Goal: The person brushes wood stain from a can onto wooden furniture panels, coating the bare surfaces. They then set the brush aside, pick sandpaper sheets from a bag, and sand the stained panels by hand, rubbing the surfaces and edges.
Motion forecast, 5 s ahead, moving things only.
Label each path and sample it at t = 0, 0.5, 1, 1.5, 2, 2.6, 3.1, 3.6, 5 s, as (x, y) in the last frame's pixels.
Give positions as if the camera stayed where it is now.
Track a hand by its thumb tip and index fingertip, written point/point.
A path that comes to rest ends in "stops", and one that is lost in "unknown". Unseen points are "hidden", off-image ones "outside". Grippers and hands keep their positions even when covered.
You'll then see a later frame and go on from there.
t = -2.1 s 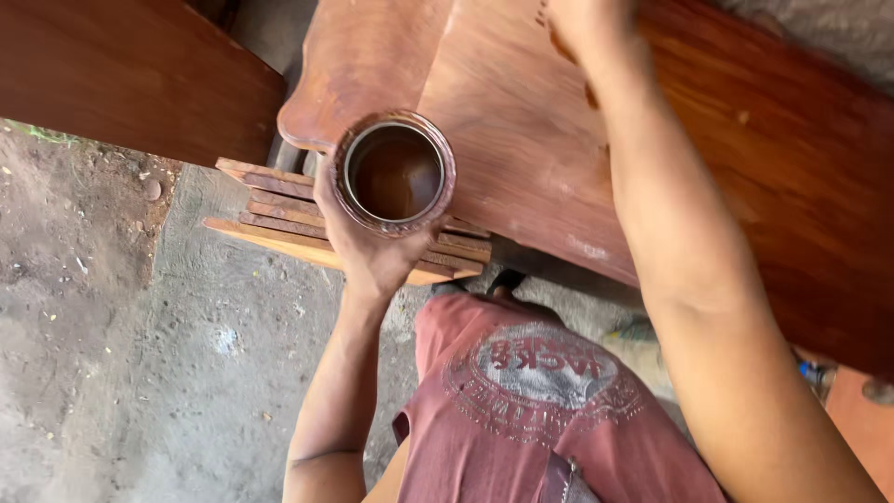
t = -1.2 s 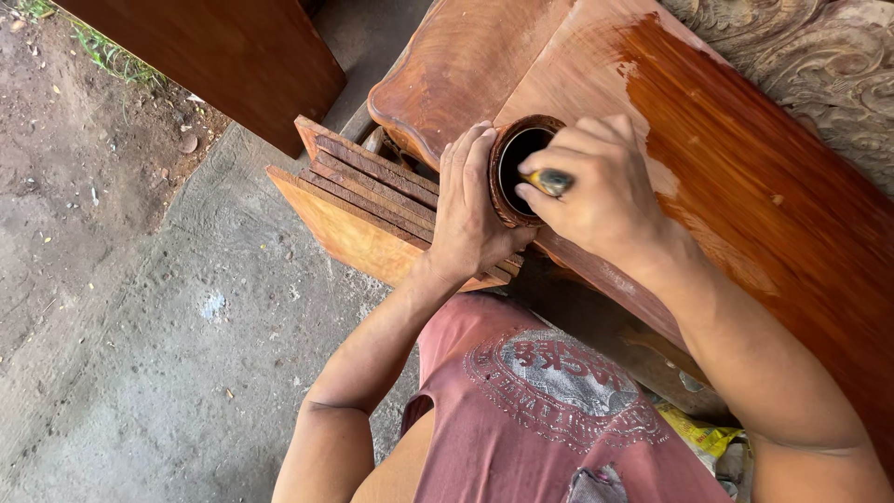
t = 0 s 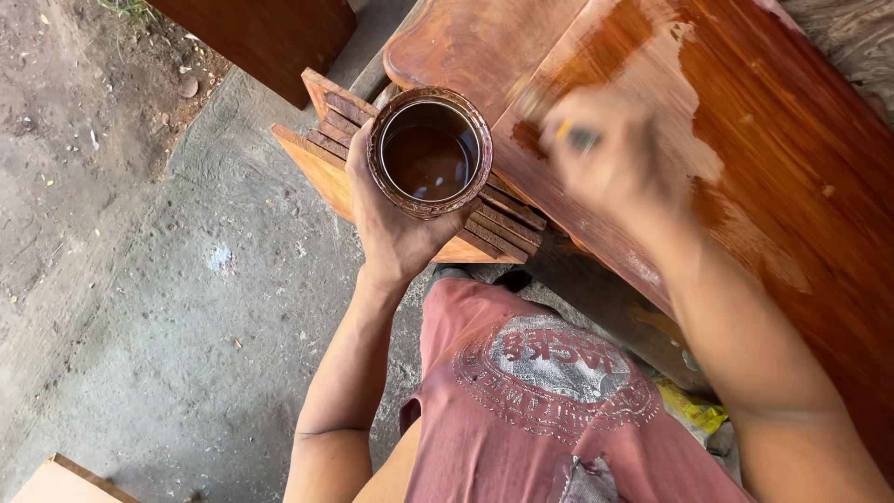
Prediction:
open can of wood stain: (429, 151) (407, 147) (389, 142) (397, 160) (455, 244) (532, 358) (487, 326) (518, 264) (366, 198)
yellow-handled paintbrush: (556, 123) (542, 136) (569, 156) (671, 246) (771, 371) (644, 471) (536, 368) (646, 371) (661, 269)
left hand: (477, 193)/(376, 122) (458, 186)/(345, 117) (448, 187)/(330, 117) (448, 213)/(340, 141) (492, 290)/(410, 223) (541, 387)/(505, 326) (490, 361)/(458, 288) (504, 311)/(502, 215) (390, 250)/(333, 156)
right hand: (576, 96)/(572, 105) (562, 106)/(561, 101) (547, 172)/(542, 166) (651, 248)/(648, 236) (765, 361)/(767, 367) (628, 468)/(645, 471) (520, 358)/(536, 359) (666, 381)/(668, 376) (647, 249)/(639, 260)

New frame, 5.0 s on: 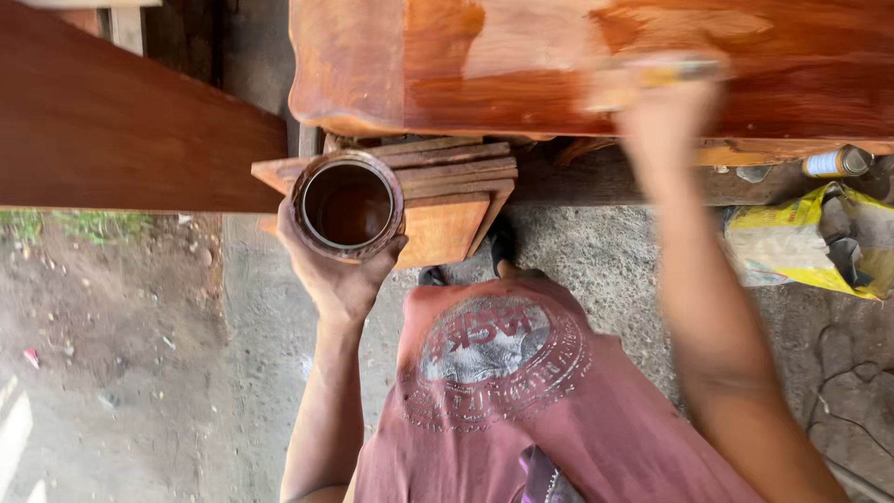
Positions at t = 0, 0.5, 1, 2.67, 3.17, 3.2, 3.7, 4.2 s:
open can of wood stain: (348, 205) (376, 177) (387, 160) (368, 169) (365, 160) (365, 159) (369, 150) (367, 139)
yellow-handled paintbrush: (654, 75) (443, 40) (546, 17) hidden outside outside outside outside
left hand: (401, 236)/(297, 189) (425, 218)/(324, 156) (436, 196)/(336, 138) (421, 181)/(309, 162) (419, 174)/(311, 155) (418, 171)/(310, 154) (423, 165)/(310, 142) (424, 166)/(304, 131)
right hand: (626, 69)/(628, 85) (454, 48)/(464, 69) (538, 17)/(541, 36) outside outside outside outside outside

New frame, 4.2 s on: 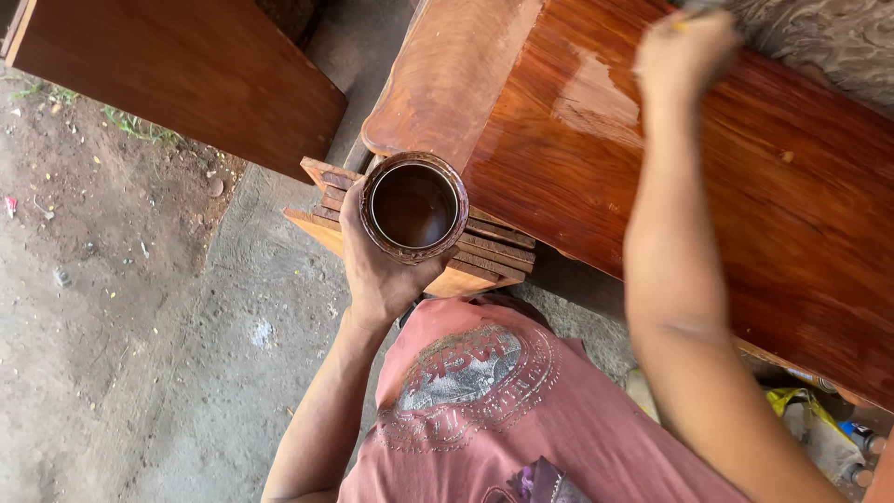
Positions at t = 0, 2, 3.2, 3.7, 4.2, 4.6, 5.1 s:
open can of wood stain: (413, 207) (381, 249) (397, 248) (550, 279) (616, 332) (611, 370) (741, 440)
yellow-handled paintbrush: (682, 20) hidden (533, 228) outside outside outside outside
left hand: (451, 247)/(364, 180) (419, 284)/(340, 222) (424, 295)/(360, 215) (591, 329)/(513, 246) (651, 377)/(583, 300) (632, 412)/(585, 345) (733, 480)/(729, 399)

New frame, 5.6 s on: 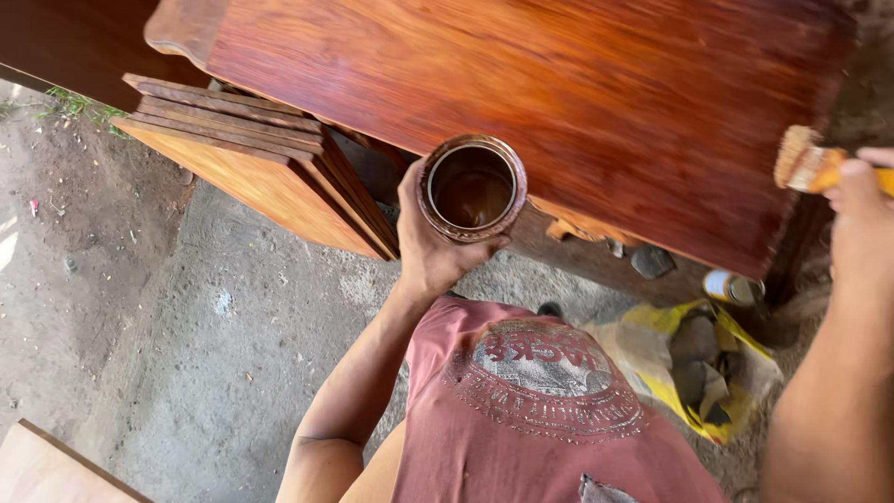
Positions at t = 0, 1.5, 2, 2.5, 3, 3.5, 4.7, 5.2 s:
open can of wood stain: (472, 187) (211, 30) (262, 24) (267, 30) (189, 80) (271, 92) (189, 161) (312, 191)
yellow-handled paintbrush: (838, 168) hidden outside outside outside (785, 204) (231, 57) (733, 292)
left hand: (506, 243)/(428, 158) (255, 69)/(166, 2) (303, 76)/outside (310, 76)/(221, 12) (241, 108)/(140, 61) (308, 139)/(234, 73) (231, 195)/(147, 143) (320, 237)/(298, 155)

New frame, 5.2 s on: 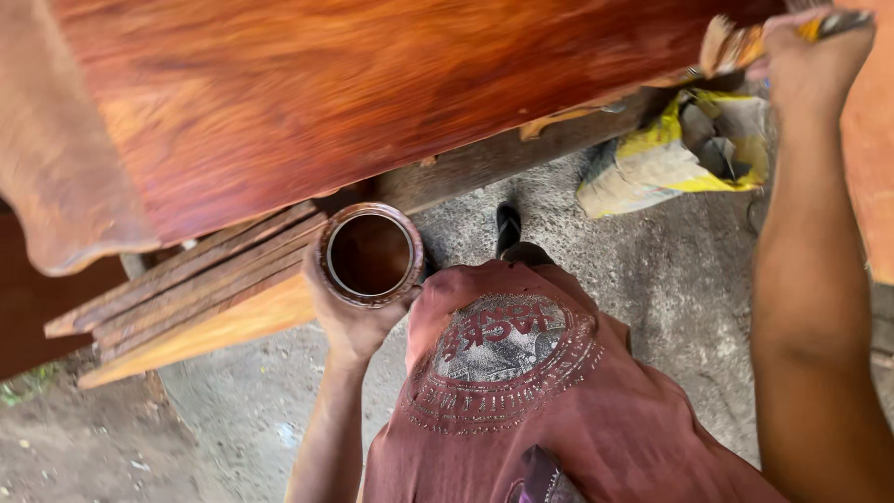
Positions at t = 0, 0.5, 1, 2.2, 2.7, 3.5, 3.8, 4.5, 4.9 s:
open can of wood stain: (370, 254) (589, 201) (659, 75) (642, 25) (642, 25) hidden hidden hidden hidden
yellow-handled paintbrush: (775, 38) (818, 155) (759, 148) (708, 99) (684, 30) hidden hidden hidden hidden
long red-brown stained panel: (391, 70) (391, 70) (391, 70) (391, 70) (391, 70) (391, 70) (431, 4) (439, 83) (403, 170)
left hand: (418, 288)/(325, 233) (591, 249)/(563, 163) (677, 95)/(648, 47) (632, 94)/(598, 84) (627, 157)/(599, 149) (557, 118)/(534, 114) (441, 113)/(436, 109) (398, 197)/(376, 172) (339, 372)/(312, 346)
right hand: (781, 24)/(784, 20) (811, 151)/(817, 148) (779, 162)/(772, 156) (733, 112)/(719, 108) (710, 37)/(696, 36) outside outside (767, 106)/(728, 79) (763, 129)/(731, 91)

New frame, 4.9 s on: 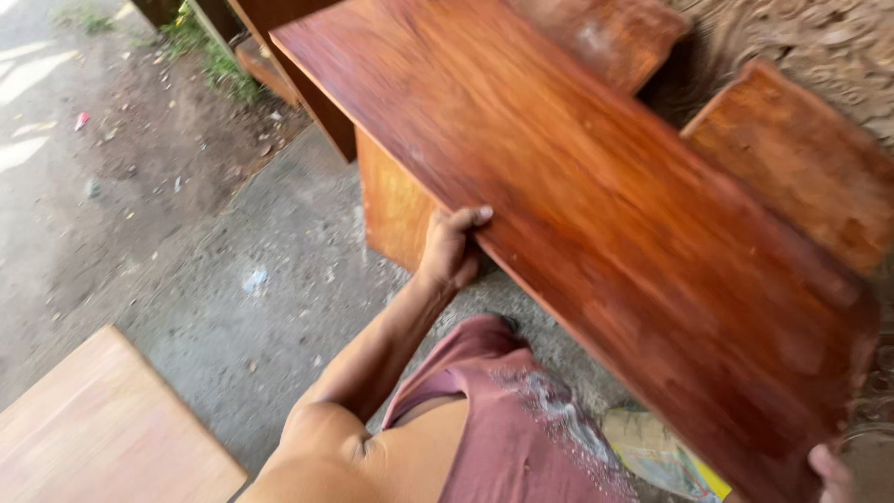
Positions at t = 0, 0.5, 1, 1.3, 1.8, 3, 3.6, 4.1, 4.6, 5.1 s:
long red-brown stained panel: (587, 217) (532, 145) (388, 43) (369, 32) outside (289, 21) stops
pale orange wooden panel: (395, 203) (395, 203) (395, 203) (395, 203) (395, 203) (395, 203) (447, 205) (416, 233) (423, 259) (431, 195)
left hand: (482, 213)/(485, 192) (365, 150)/(377, 135) (313, 111)/(329, 107) (324, 76)/(340, 79) (294, 34)/(313, 42) (339, 132)/(348, 141) (343, 144)/(350, 154) (340, 171)/(347, 180) (349, 195)/(337, 170) (398, 176)/(399, 139)
right hand: (835, 416)/(829, 384) (746, 300)/(757, 270) (405, 4)/outside outside outside (428, 179)/(460, 152) (426, 178)/(453, 139) (392, 209)/(412, 190) (388, 232)/(407, 219) (456, 198)/(472, 184)

